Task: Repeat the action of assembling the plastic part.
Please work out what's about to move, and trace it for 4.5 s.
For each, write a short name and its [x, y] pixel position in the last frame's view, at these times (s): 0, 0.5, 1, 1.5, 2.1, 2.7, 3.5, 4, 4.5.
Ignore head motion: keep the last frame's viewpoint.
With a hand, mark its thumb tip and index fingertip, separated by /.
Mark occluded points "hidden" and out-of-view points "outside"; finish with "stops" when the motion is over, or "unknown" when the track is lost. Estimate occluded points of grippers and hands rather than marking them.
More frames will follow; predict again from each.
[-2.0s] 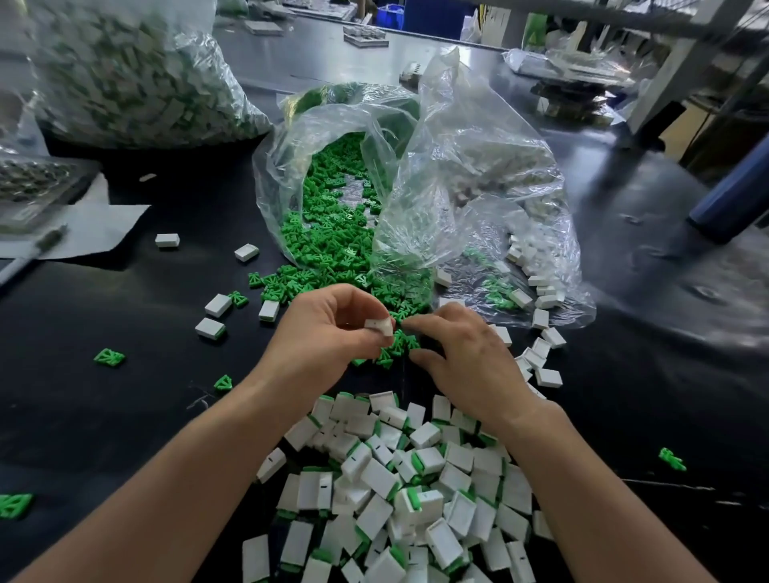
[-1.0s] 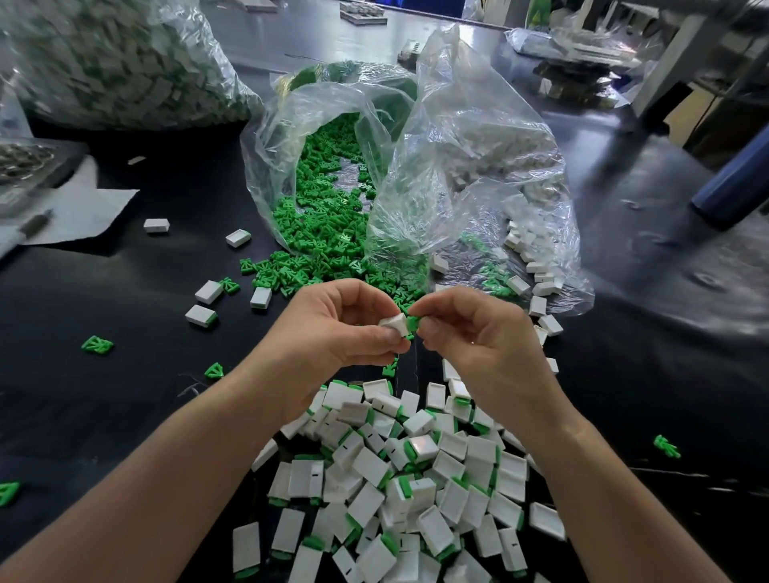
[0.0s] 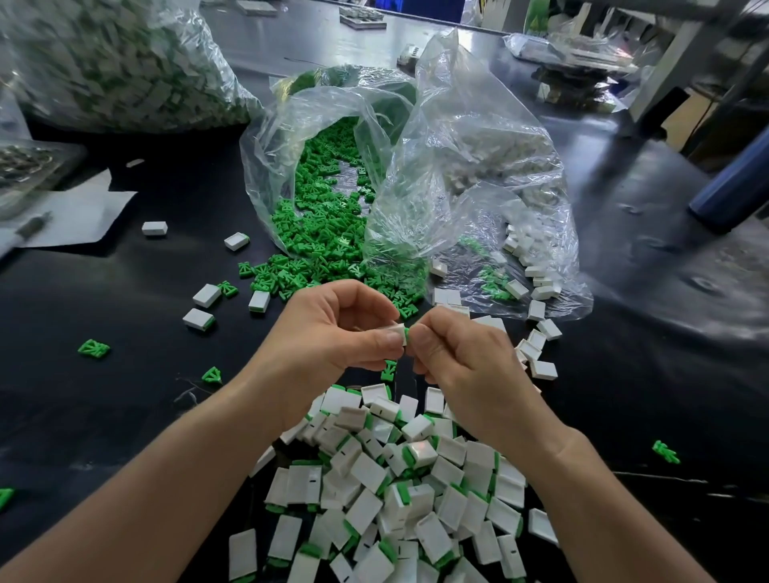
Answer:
white plastic shell: [395, 334] [398, 356] [405, 333] [407, 336] [409, 329] [415, 338] [408, 350] hidden hidden
green plastic clip: [405, 335] [413, 334] [423, 333] [423, 337] [420, 331] [416, 335] [411, 339] hidden hidden
left hand: [409, 347]/[400, 323] [409, 373]/[418, 314] [418, 351]/[419, 295] [422, 352]/[421, 294] [422, 337]/[419, 288] [419, 338]/[423, 292] [410, 345]/[427, 301] [413, 350]/[418, 286] [409, 353]/[414, 288]
right hand: [405, 322]/[412, 355] [408, 351]/[430, 370] [435, 297]/[373, 363] [427, 304]/[384, 356] [424, 306]/[393, 354] [419, 312]/[396, 361] [419, 313]/[379, 372] [416, 321]/[370, 344] [413, 316]/[382, 348]

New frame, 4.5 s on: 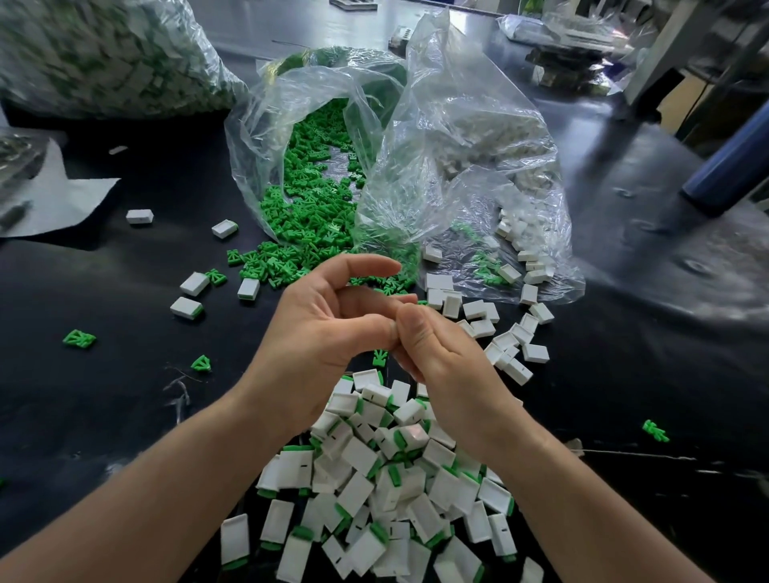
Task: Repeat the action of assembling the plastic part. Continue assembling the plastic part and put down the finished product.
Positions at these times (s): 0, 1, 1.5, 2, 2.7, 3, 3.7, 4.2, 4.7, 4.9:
white plastic shell: hidden hidden [396, 330] [418, 362] stops
green plastic clip: hidden hidden [405, 316] [429, 356] stops
white plastic shell: hidden hidden hidden [461, 311] [386, 318] [387, 316] [373, 308] [378, 315] [381, 319] [389, 321]
green plastic clip: hidden hidden [422, 309] [422, 309] [421, 308] [421, 308] [417, 314] [407, 315] stops
left hand: [399, 337]/[404, 271] [400, 337]/[406, 273] [406, 331]/[402, 278] [390, 306]/[391, 291] [396, 321]/[392, 290] [396, 319]/[392, 291] [385, 317]/[398, 293] [389, 325]/[387, 301] [397, 325]/[401, 298] [404, 329]/[401, 299]
right hand: [402, 299]/[371, 332] [400, 293]/[346, 318] [427, 281]/[426, 326] [450, 297]/[447, 287] [412, 293]/[403, 300] [422, 300]/[410, 285] [416, 305]/[419, 299] [405, 306]/[410, 302] [399, 309]/[403, 306] [400, 309]/[404, 307]

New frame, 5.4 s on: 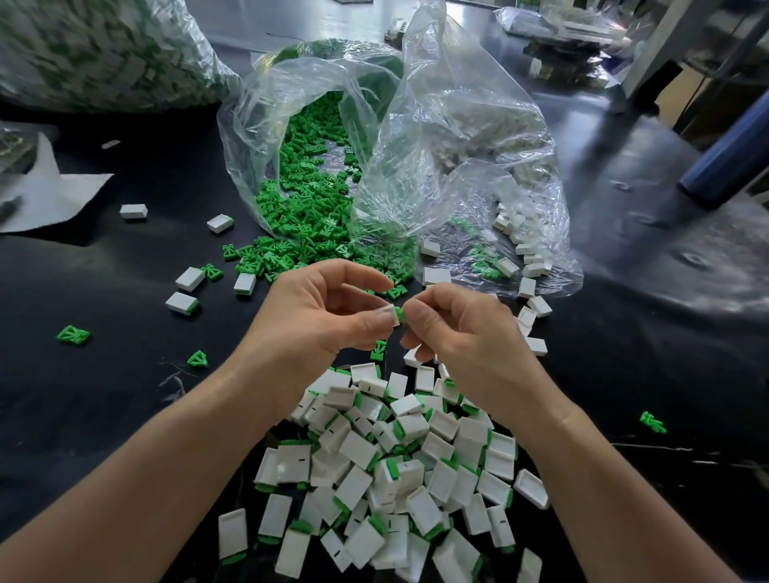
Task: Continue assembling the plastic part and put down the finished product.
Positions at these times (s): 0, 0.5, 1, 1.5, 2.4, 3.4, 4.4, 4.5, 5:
white plastic shell: [387, 315] [387, 314] [387, 329] [394, 312] [396, 325] hidden [404, 330] [403, 329] [395, 359]
green plastic clip: [399, 315] [397, 312] [396, 329] [412, 310] [401, 313] hidden [410, 315] [410, 313] [387, 350]
left hand: [401, 325]/[399, 290] [398, 323]/[396, 291] [400, 343]/[404, 286] [403, 328]/[404, 270] [398, 319]/[407, 271] [400, 336]/[407, 278] [419, 344]/[406, 273] [402, 322]/[404, 271] [413, 326]/[427, 290]
right hand: [398, 298]/[396, 323] [400, 299]/[403, 335] [397, 320]/[413, 344] [437, 273]/[396, 331] [405, 286]/[371, 347] [394, 295]/[363, 334] [421, 270]/[371, 355] [432, 268]/[376, 369] [453, 268]/[452, 304]

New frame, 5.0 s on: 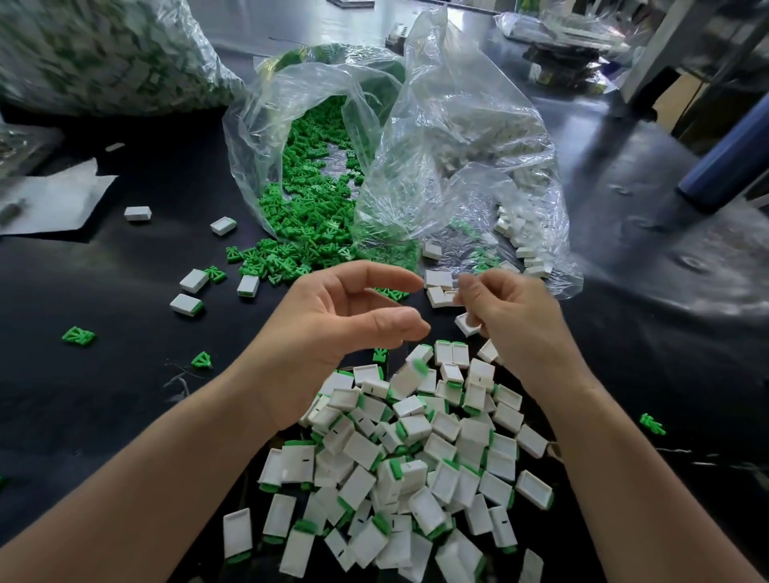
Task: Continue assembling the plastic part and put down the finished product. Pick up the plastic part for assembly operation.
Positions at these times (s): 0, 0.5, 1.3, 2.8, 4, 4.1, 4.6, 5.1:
white plastic shell: [494, 304] [496, 304] [393, 323] [370, 296] [390, 312] [390, 314] [392, 332] [400, 314]
green plastic clip: [380, 356] [380, 356] [380, 356] [408, 323] [404, 314] [402, 315] [402, 332] [412, 313]
left hand: [418, 327]/[431, 292] [392, 303]/[396, 270] [405, 327]/[400, 287] [379, 311]/[381, 287] [403, 326]/[395, 303] [400, 325]/[394, 298] [407, 347]/[408, 290] [406, 330]/[405, 269]
right hand: [455, 270]/[454, 306] [492, 291]/[486, 289] [396, 304]/[392, 311] [390, 332]/[393, 319] [395, 306]/[394, 326] [394, 305]/[398, 333] [400, 326]/[410, 353] [411, 296]/[409, 343]

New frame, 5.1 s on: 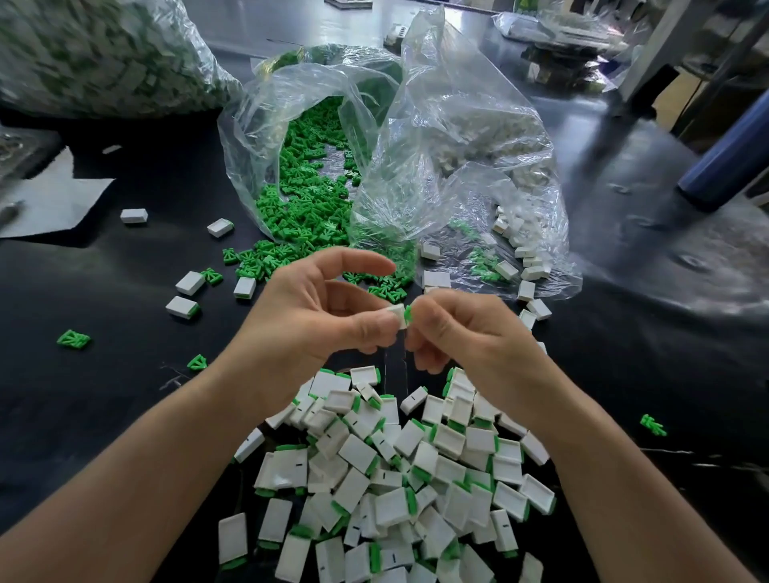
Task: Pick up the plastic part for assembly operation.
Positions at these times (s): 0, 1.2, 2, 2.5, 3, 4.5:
white plastic shell: [395, 316] [396, 322] [398, 326] [399, 334] [405, 323] hidden
left hand: [402, 333]/[401, 271] [411, 333]/[404, 276] [402, 324]/[405, 275] [397, 331]/[415, 280] stops
right hand: [407, 298]/[406, 345] [413, 284]/[371, 340] [405, 291]/[381, 349] [403, 290]/[363, 363] [414, 275]/[369, 346] [398, 301]/[351, 324]

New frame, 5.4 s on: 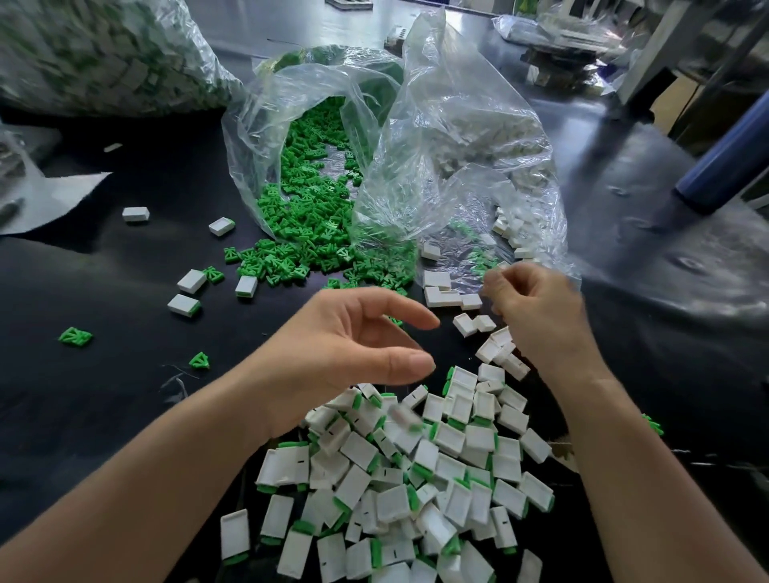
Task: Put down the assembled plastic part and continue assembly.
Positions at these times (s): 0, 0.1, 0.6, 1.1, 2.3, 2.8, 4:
white plastic shell: [465, 325] [465, 325] [464, 319] [396, 322] [382, 310] [385, 312] [380, 307]
green plastic clip: [394, 320] [394, 320] [394, 320] hidden [408, 305] [400, 313] [396, 310]
left hand: [450, 390]/[446, 336] [422, 345]/[428, 316] [387, 304]/[390, 283] [404, 322]/[396, 287] [387, 323]/[390, 282] [393, 321]/[392, 287] [398, 326]/[394, 285]
right hand: [480, 265]/[479, 287] [479, 278]/[478, 284] [455, 305]/[462, 302] [385, 329]/[385, 308] [407, 290]/[410, 298] [395, 303]/[396, 305] [394, 305]/[392, 336]

